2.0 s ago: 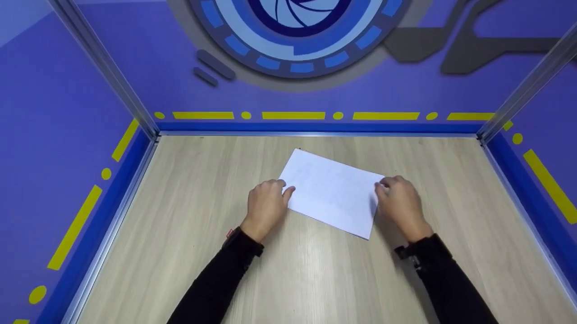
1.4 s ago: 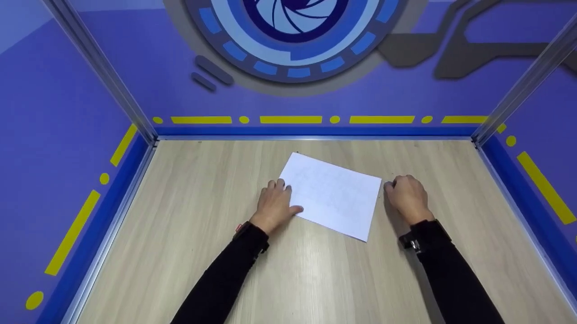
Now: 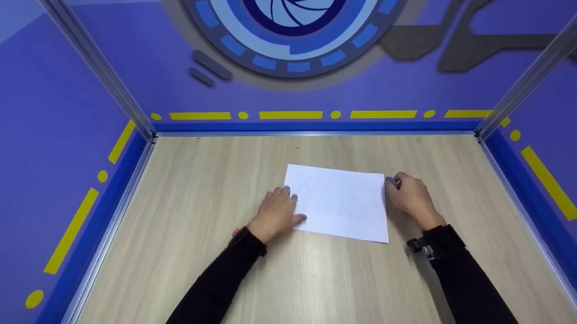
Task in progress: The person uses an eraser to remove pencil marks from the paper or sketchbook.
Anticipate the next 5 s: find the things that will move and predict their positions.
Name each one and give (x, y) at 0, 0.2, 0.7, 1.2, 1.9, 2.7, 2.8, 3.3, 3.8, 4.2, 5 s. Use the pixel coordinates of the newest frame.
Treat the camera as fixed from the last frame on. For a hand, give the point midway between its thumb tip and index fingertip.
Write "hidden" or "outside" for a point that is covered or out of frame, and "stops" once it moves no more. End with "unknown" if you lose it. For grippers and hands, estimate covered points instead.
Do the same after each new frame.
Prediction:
small blue-grey eraser: (392, 181) (388, 184) (373, 188) (350, 177) (302, 185) (328, 180) (336, 179) (365, 176) (324, 179) (300, 181) (345, 176)
right hand: (392, 187) (387, 191) (375, 195) (349, 187) (307, 194) (331, 188) (340, 187) (369, 184) (327, 187) (305, 189) (350, 184)

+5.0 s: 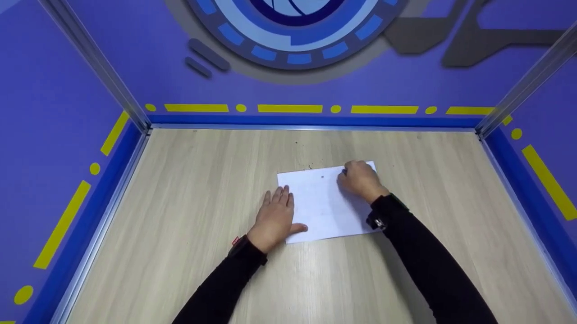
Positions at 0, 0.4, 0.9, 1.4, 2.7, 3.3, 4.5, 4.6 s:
small blue-grey eraser: (344, 172) (367, 170) (343, 172) (295, 179) (370, 169) (311, 175) (364, 173) (369, 172)
right hand: (349, 180) (370, 179) (345, 181) (302, 186) (372, 179) (315, 185) (368, 181) (371, 181)

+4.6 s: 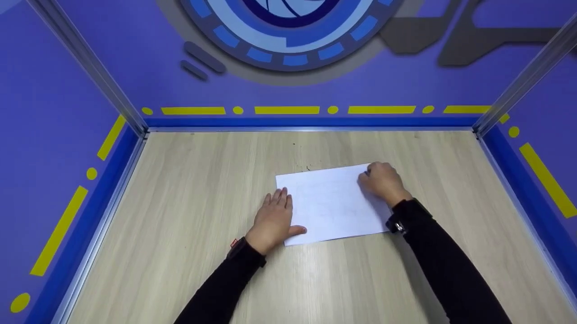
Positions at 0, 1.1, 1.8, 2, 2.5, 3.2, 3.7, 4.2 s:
small blue-grey eraser: (367, 173) (299, 181) (319, 179) (341, 178) (375, 179) (326, 181) (298, 184) (329, 180)
right hand: (369, 181) (304, 190) (323, 189) (345, 187) (379, 188) (330, 189) (304, 190) (332, 187)

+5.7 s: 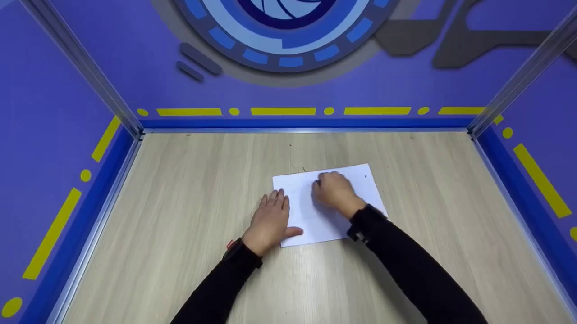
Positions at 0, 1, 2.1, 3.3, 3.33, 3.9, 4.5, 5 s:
small blue-grey eraser: (317, 183) (333, 182) (347, 182) (312, 181) (316, 181) (363, 180) (359, 182) (323, 181)
right hand: (322, 189) (336, 190) (349, 191) (314, 191) (318, 191) (365, 190) (362, 187) (324, 190)

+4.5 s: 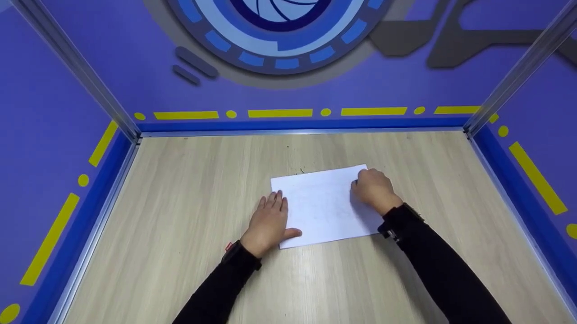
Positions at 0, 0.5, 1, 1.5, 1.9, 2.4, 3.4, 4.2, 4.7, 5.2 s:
small blue-grey eraser: (356, 183) (321, 182) (290, 186) (324, 183) (358, 182) (362, 184) (299, 185) (355, 182) (358, 183) (316, 189)
right hand: (360, 187) (322, 191) (292, 197) (327, 193) (359, 193) (365, 193) (305, 191) (358, 190) (361, 192) (319, 200)

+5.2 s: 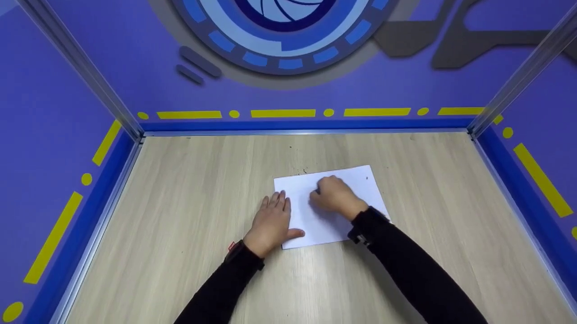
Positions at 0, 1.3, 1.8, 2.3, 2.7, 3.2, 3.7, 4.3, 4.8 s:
small blue-grey eraser: (318, 190) (355, 183) (346, 183) (302, 191) (308, 188) (357, 183) (356, 184) (322, 187) (294, 191)
right hand: (321, 200) (358, 193) (349, 192) (306, 199) (311, 198) (358, 193) (358, 193) (324, 195) (297, 199)

